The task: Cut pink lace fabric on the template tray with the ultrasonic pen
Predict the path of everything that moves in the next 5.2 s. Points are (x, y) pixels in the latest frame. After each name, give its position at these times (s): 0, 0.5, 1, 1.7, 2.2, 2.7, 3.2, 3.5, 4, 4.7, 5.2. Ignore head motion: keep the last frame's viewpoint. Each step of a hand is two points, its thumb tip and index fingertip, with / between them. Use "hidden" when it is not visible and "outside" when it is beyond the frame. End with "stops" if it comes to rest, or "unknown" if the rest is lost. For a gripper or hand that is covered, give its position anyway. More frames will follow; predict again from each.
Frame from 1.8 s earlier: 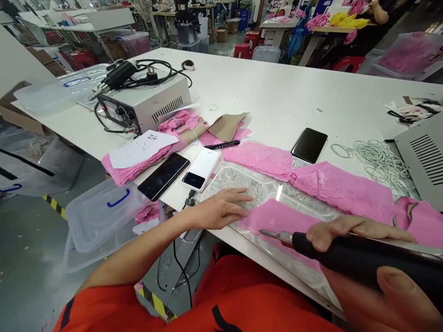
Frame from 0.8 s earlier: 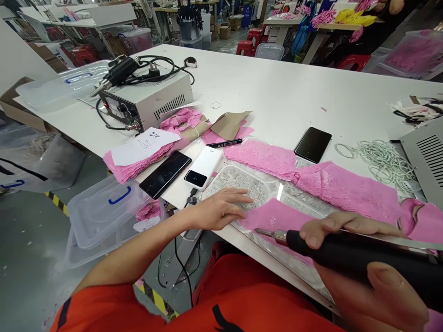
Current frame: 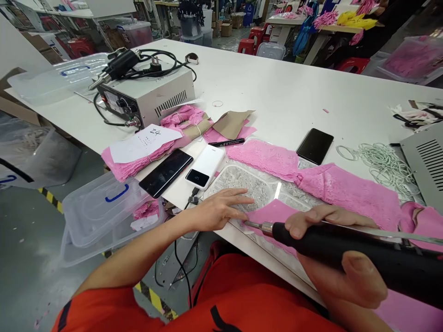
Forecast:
black ultrasonic cutting pen: (356, 251) (367, 254) outside (433, 221) (424, 221) (410, 224) (406, 226) (394, 228) (363, 231) (368, 231) outside
left hand: (229, 211)/(247, 221) (231, 211)/(246, 221) (255, 225)/(267, 218) (256, 225)/(268, 219) (252, 227)/(265, 221) (236, 231)/(253, 226) (234, 234)/(251, 229) (232, 236)/(249, 231) (231, 241)/(245, 236) (228, 239)/(245, 235) (227, 232)/(250, 227)
right hand: (349, 254)/(336, 224) (344, 246)/(335, 227) (398, 203)/(397, 196) (378, 199)/(376, 192) (376, 201)/(378, 197) (368, 205)/(369, 198) (366, 208)/(363, 202) (353, 210)/(354, 206) (334, 217)/(330, 207) (330, 217)/(327, 206) (430, 212)/(419, 203)

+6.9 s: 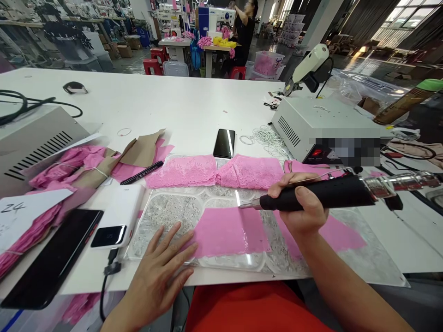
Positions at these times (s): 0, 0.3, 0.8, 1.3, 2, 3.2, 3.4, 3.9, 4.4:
black ultrasonic cutting pen: (322, 195) (336, 191) (380, 205) (398, 223) (388, 213) (357, 206) (352, 205) (380, 204) (375, 204)
left hand: (185, 264)/(198, 245) (185, 263)/(198, 244) (242, 235)/(247, 227) (257, 238)/(262, 217) (258, 237)/(267, 217) (263, 240)/(262, 216) (262, 240)/(262, 217) (257, 236)/(264, 215) (256, 236)/(264, 217)
right hand: (295, 188)/(292, 184) (311, 184)/(308, 180) (353, 197)/(346, 191) (378, 223)/(359, 209) (359, 201)/(352, 195) unknown

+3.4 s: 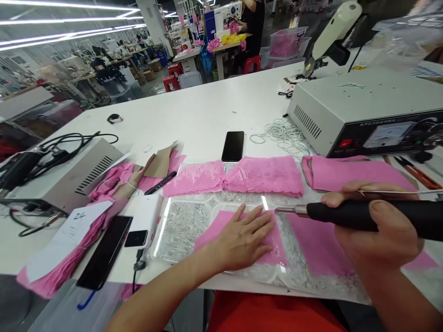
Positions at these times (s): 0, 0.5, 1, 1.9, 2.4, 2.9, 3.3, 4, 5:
black ultrasonic cutting pen: (381, 217) (422, 218) (412, 217) (426, 219) outside (435, 231) outside outside outside
left hand: (274, 249)/(274, 223) (268, 244)/(276, 222) (267, 244)/(277, 224) (268, 244)/(278, 225) (269, 250)/(280, 232) (270, 251)/(280, 232) (272, 256)/(276, 237) (274, 258)/(278, 239) (276, 252)/(273, 254)
right hand: (368, 208)/(368, 197) (379, 202)/(372, 194) (368, 203)/(364, 195) (374, 203)/(370, 197) (398, 223)/(385, 212) (385, 220)/(377, 212) outside/(414, 233) (429, 264)/(401, 238) outside/(434, 258)

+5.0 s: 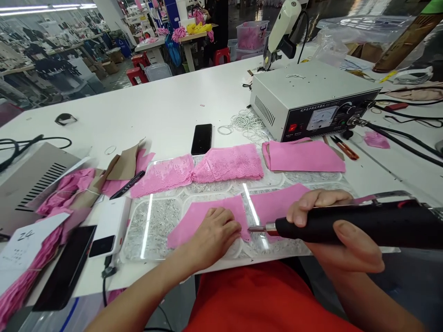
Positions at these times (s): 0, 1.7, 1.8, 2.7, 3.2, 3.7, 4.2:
black ultrasonic cutting pen: (360, 224) hidden hidden outside outside (426, 197) (347, 184)
pink lace fabric piece: (210, 223) (226, 212) (227, 211) (153, 231) (191, 221) stops
left hand: (240, 231)/(238, 234) (230, 201)/(230, 204) (227, 207)/(225, 212) (168, 191)/(165, 198) (265, 223)/(268, 220) (272, 228)/(270, 216) (272, 230)/(269, 215)

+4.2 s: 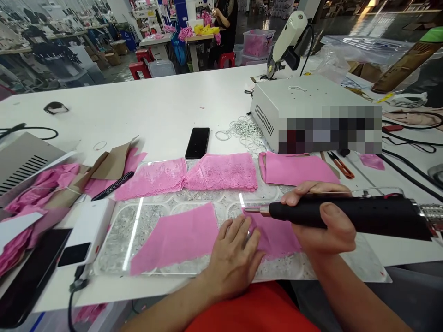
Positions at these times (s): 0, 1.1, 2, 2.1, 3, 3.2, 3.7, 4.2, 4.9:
black ultrasonic cutting pen: (346, 215) outside outside outside outside outside outside outside outside
left hand: (262, 249)/(261, 232) (257, 242)/(260, 227) (256, 242)/(259, 225) (257, 242)/(259, 225) (252, 241)/(256, 223) stops
right hand: (322, 205)/(315, 195) outside/(434, 197) (414, 200)/(407, 193) (412, 198)/(407, 193) outside outside outside outside outside

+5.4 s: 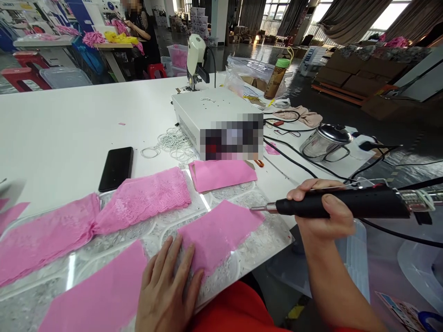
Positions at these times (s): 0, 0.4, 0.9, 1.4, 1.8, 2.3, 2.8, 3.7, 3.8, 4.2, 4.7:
black ultrasonic cutting pen: (345, 203) (338, 201) (333, 200) (315, 195) (314, 196) (280, 196) (275, 197) (251, 209) (248, 217) (235, 230) (238, 233)
left hand: (193, 267)/(193, 246) (193, 267)/(193, 246) (195, 266)/(194, 247) (195, 267)/(194, 248) (196, 270)/(194, 250) (196, 270)/(194, 250) (198, 273)/(194, 250) (199, 285)/(198, 269) (201, 303)/(203, 291) (203, 304)/(202, 287) (202, 308)/(201, 291)
right hand: (325, 200)/(318, 192) (319, 198)/(313, 192) (312, 197)/(308, 191) (296, 192)/(293, 186) (295, 194)/(291, 189) (262, 194)/(260, 187) (259, 195)/(256, 190) (236, 207)/(232, 200) (234, 214)/(229, 206) (218, 230)/(217, 221) (223, 233)/(218, 223)

